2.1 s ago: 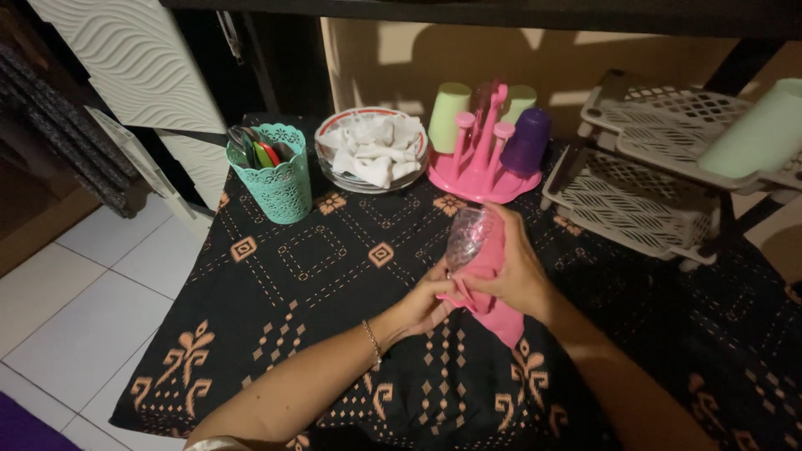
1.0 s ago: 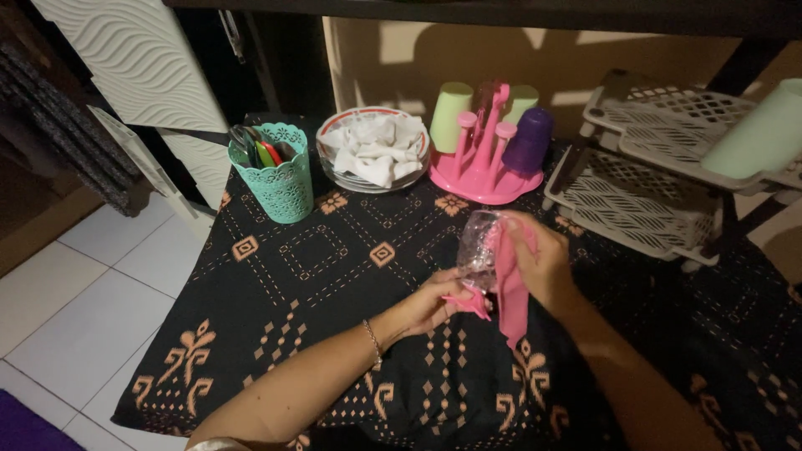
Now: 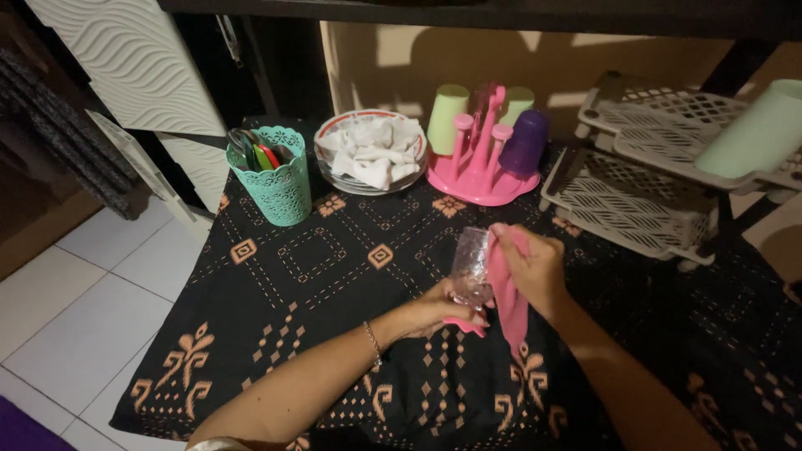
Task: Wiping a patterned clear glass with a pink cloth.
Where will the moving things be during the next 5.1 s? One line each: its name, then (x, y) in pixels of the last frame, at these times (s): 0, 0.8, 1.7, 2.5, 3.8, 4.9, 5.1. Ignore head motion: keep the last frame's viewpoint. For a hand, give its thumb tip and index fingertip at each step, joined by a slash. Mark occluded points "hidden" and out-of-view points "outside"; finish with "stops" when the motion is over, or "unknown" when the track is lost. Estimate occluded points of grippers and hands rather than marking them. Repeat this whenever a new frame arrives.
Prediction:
patterned clear glass: (472, 266) (467, 267) (469, 267) (468, 266) (459, 250) (457, 250) (461, 260)
pink cloth: (506, 283) (502, 286) (503, 286) (499, 285) (485, 285) stops
left hand: (476, 320)/(488, 297) (472, 319)/(481, 294) (473, 314)/(483, 293) (468, 318)/(481, 292) (457, 304)/(471, 292) (474, 311)/(475, 267) (478, 312)/(477, 264)
right hand: (495, 232)/(498, 253) (488, 256)/(482, 247) (492, 249)/(491, 240) (498, 231)/(501, 257) (448, 278)/(479, 204) (474, 253)/(485, 242) (473, 253)/(486, 243)

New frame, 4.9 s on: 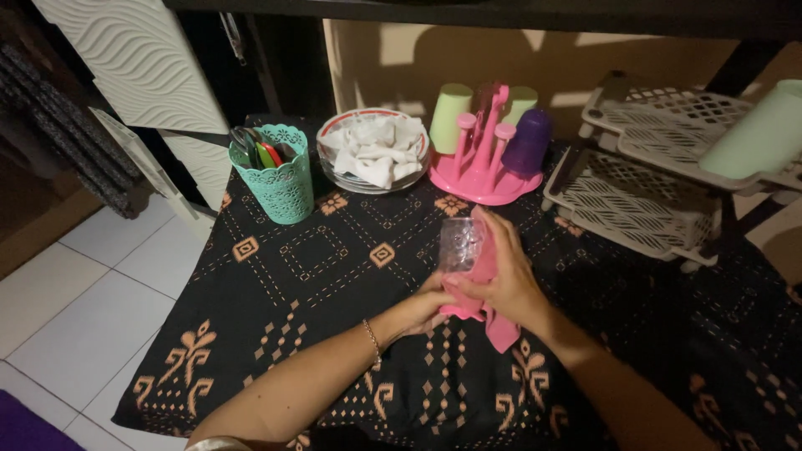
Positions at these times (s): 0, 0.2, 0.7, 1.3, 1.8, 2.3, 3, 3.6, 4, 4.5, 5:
patterned clear glass: (460, 251) (464, 261) (465, 260) (462, 260) (461, 259) (463, 251) (460, 254) (466, 258) (469, 277) (454, 257) (466, 273)
pink cloth: (482, 284) (487, 288) (490, 285) (482, 294) (488, 284) (478, 290) (487, 287) (487, 297) (496, 290) (475, 300) (491, 300)
left hand: (477, 312)/(477, 268) (480, 313)/(479, 265) (482, 304)/(484, 271) (477, 306)/(476, 270) (465, 301)/(471, 269) (470, 288)/(467, 277) (463, 284)/(466, 282) (464, 300)/(462, 295) (492, 330)/(489, 267) (456, 280)/(474, 284) (461, 280)/(481, 284)
right hand: (476, 253)/(488, 242) (476, 253)/(489, 243) (495, 238)/(488, 228) (461, 265)/(478, 237) (489, 239)/(483, 224) (453, 274)/(479, 217) (488, 244)/(480, 218) (466, 258)/(485, 233) (500, 238)/(501, 256) (453, 276)/(463, 215) (480, 255)/(480, 239)

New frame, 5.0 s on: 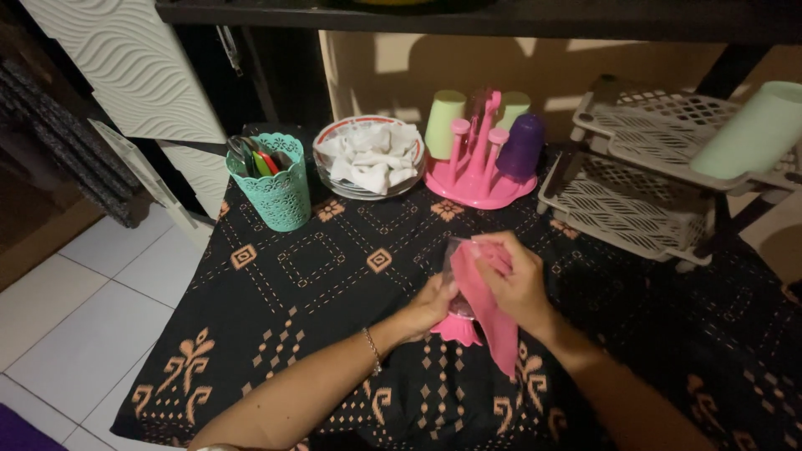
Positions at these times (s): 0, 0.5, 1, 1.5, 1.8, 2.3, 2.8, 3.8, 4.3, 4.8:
patterned clear glass: (462, 276) (452, 251) (461, 260) (461, 273) (463, 277) (457, 274) (461, 278) (456, 260) (422, 242) (441, 263)
pink cloth: (487, 302) (469, 301) (479, 302) (487, 293) (488, 297) (489, 296) (486, 292) (457, 306) (442, 283) (454, 293)
left hand: (458, 283)/(478, 286) (443, 255)/(460, 265) (453, 257)/(471, 270) (451, 266)/(470, 256) (460, 276)/(472, 257) (437, 255)/(470, 280) (453, 268)/(480, 278) (441, 251)/(460, 251) (388, 222)/(428, 242) (420, 231)/(445, 239)
right hand: (475, 257)/(476, 242) (470, 274)/(465, 213) (458, 266)/(479, 240) (482, 245)/(484, 260) (490, 257)/(489, 264) (486, 250)/(480, 246) (501, 241)/(490, 242) (462, 272)/(467, 234) (450, 292)/(418, 280) (450, 278)/(434, 248)

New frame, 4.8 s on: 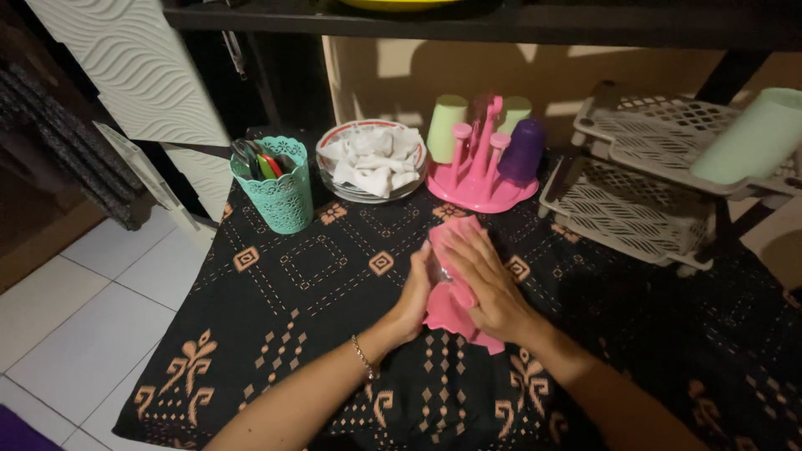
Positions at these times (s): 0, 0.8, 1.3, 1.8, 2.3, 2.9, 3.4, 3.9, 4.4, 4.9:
patterned clear glass: (444, 264) (446, 266) (466, 295) (462, 284) (462, 273) (458, 284) (461, 287) (457, 268) stops
pink cloth: (456, 294) (457, 296) (477, 294) (480, 294) (466, 308) (473, 293) (482, 298) (464, 307) (471, 311) (482, 308)
left hand: (423, 233)/(447, 241) (434, 251)/(459, 261) (456, 279)/(474, 285) (454, 252)/(472, 274) (450, 260)/(472, 273) (450, 261)/(474, 267) (452, 264)/(470, 276) (441, 253)/(474, 269) (451, 251)/(476, 256) (447, 254)/(465, 259)
right hand: (452, 280)/(436, 249) (440, 284)/(438, 237) (480, 257)/(488, 277) (479, 255)/(477, 251) (455, 279)/(478, 255) (480, 260)/(477, 256) (486, 265)/(480, 268) (451, 289)/(465, 235) (457, 302)/(467, 247) (458, 301)/(459, 253)

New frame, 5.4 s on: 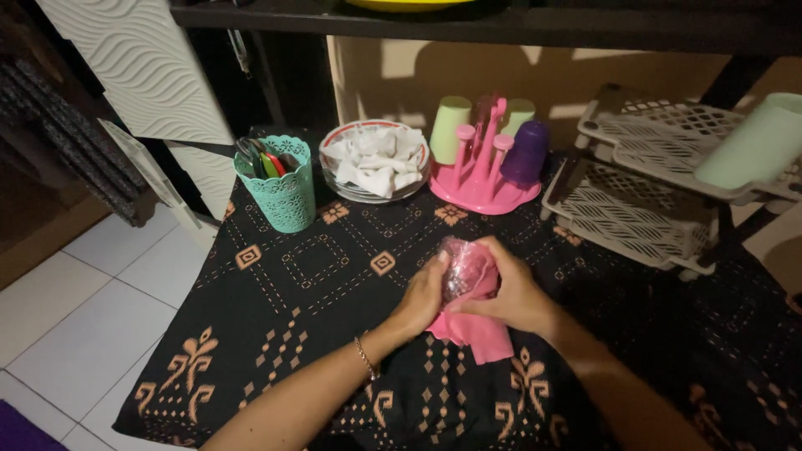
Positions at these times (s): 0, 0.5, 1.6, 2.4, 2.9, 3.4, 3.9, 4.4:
patterned clear glass: (461, 272) (457, 273) (457, 281) (446, 258) (437, 289) (446, 282) (452, 280) (458, 279)
pink cloth: (477, 312) (484, 307) (488, 306) (461, 288) (464, 303) (470, 288) (469, 284) (474, 287)
left hand: (454, 251)/(465, 260) (456, 234)/(475, 257) (461, 238)/(477, 262) (453, 295)/(449, 235) (465, 246)/(459, 281) (446, 244)/(469, 246) (448, 257)/(466, 256) (456, 246)/(460, 253)
right hand: (455, 312)/(465, 250) (460, 312)/(463, 250) (469, 290)/(466, 274) (458, 301)/(440, 276) (476, 319)/(466, 316) (497, 266)/(482, 260) (490, 262)/(484, 277) (495, 261)/(482, 271)

